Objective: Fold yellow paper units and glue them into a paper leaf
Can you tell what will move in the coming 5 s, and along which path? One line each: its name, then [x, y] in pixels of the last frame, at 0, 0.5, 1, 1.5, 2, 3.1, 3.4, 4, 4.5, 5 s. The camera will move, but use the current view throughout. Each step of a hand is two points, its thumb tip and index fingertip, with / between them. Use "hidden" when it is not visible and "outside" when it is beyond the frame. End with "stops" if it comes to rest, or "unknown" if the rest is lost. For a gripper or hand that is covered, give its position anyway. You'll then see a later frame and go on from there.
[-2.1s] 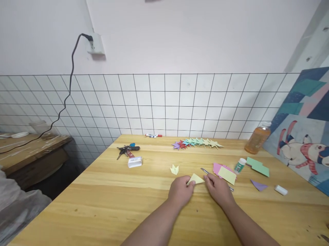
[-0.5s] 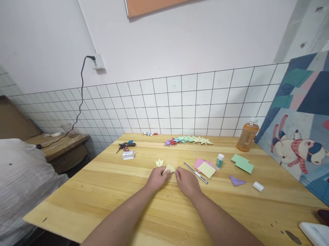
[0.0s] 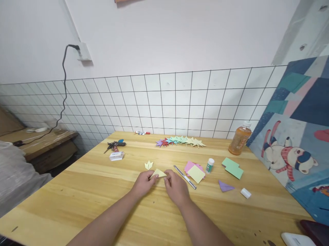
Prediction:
yellow paper folded into a triangle: [159, 174] [160, 179] [159, 178] [156, 180] [159, 179] [159, 184] [157, 184] [156, 183] [157, 181] [159, 182]
left hand: [159, 175]/[156, 183] [160, 180]/[157, 188] [153, 175]/[159, 185] [153, 175]/[157, 188] [155, 178]/[156, 185] [155, 184]/[158, 189] [155, 181]/[158, 189] [155, 187]/[160, 184] [155, 182]/[159, 182] [156, 186]/[160, 183]
right hand: [168, 178]/[166, 172] [166, 179]/[163, 176] [166, 176]/[164, 174] [165, 180]/[160, 176] [164, 182]/[161, 176] [166, 183]/[162, 180] [166, 184]/[161, 180] [165, 185]/[156, 179] [164, 188]/[157, 186] [160, 193]/[154, 191]

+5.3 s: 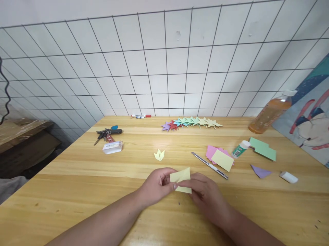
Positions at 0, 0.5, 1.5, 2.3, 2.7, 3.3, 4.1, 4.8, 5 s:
yellow paper folded into a triangle: [181, 179] [187, 174] [187, 171] [191, 175] [188, 173] [185, 173] [189, 170] [188, 171] [189, 180]
left hand: [181, 186]/[182, 179] [182, 182]/[182, 194] [186, 180]/[182, 184] [183, 180]/[179, 187] [180, 179]/[175, 189] [182, 178]/[176, 185] [182, 177]/[179, 182] [179, 175]/[175, 182] [180, 184]/[177, 188]
right hand: [189, 190]/[176, 186] [188, 180]/[186, 184] [186, 176]/[187, 178] [182, 178]/[181, 177] [184, 176]/[185, 178] [187, 174]/[193, 183] [190, 172]/[190, 177] [192, 172]/[198, 180] [194, 182]/[198, 155]

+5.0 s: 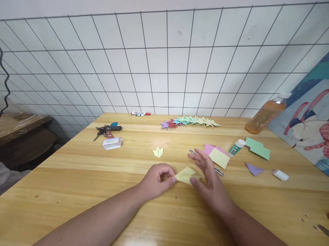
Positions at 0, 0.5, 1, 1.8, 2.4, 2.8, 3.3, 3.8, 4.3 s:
yellow paper folded into a triangle: [186, 176] [191, 170] [185, 177] [183, 182] [186, 180] stops
left hand: [177, 179]/[174, 183] [174, 167]/[173, 174] [179, 176]/[177, 185] [177, 175]/[179, 184] [178, 173]/[176, 183] [177, 178]/[176, 184] [177, 177]/[178, 186] [177, 170]/[178, 179] [179, 177]/[178, 181]
right hand: [190, 177]/[195, 152] [189, 169]/[191, 164] [184, 176]/[181, 168] [186, 176]/[179, 176] [191, 171]/[183, 169] [184, 172]/[183, 179] [186, 171]/[185, 176] stops

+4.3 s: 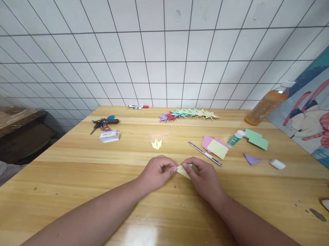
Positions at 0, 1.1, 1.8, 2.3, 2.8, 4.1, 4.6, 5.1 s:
yellow paper folded into a triangle: [184, 171] [183, 176] [177, 167] [181, 180] [180, 178] [179, 181] stops
left hand: [177, 168]/[176, 172] [177, 170]/[178, 174] [181, 168]/[184, 167] [182, 177]/[173, 185] unknown
right hand: [184, 164]/[182, 166] [183, 169]/[183, 172] [183, 163]/[184, 169] [183, 165]/[181, 169] [182, 166]/[178, 166] [182, 168]/[178, 168] [181, 169]/[184, 176] [182, 167]/[181, 172]

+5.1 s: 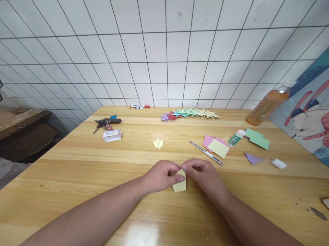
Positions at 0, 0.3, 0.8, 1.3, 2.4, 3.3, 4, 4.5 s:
yellow paper folded into a triangle: [180, 180] [182, 178] [182, 169] [181, 170] [169, 159] [175, 171] [176, 184] [182, 176]
left hand: [184, 177]/[172, 181] [185, 175]/[175, 183] [183, 168]/[179, 180] [183, 169]/[177, 180] [169, 150]/[169, 154] [175, 158]/[176, 162] [184, 172]/[179, 177] [185, 171]/[181, 181]
right hand: [183, 165]/[182, 170] [185, 161]/[184, 166] [183, 165]/[185, 170] [182, 164]/[184, 170] [182, 171]/[188, 175] [179, 169]/[182, 176] [183, 168]/[182, 168] [187, 160]/[189, 167]

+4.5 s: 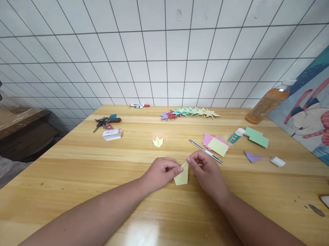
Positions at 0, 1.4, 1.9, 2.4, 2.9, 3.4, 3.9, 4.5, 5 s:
yellow paper folded into a triangle: [182, 174] [175, 162] [179, 159] [179, 158] [180, 159] [179, 157] [181, 156] [185, 161] [184, 160]
left hand: [184, 169]/[181, 179] [178, 162]/[176, 167] [180, 166]/[180, 175] [179, 164]/[177, 173] [180, 167]/[177, 172] [180, 164]/[177, 174] [181, 167]/[179, 170] [178, 164]/[178, 173] [179, 164]/[180, 174]
right hand: [187, 159]/[189, 165] [185, 173]/[175, 170] [184, 166]/[184, 168] [182, 166]/[182, 155] [182, 166]/[186, 170] [185, 162]/[188, 171] [185, 160]/[188, 168] [183, 165]/[183, 170] [183, 164]/[182, 172]

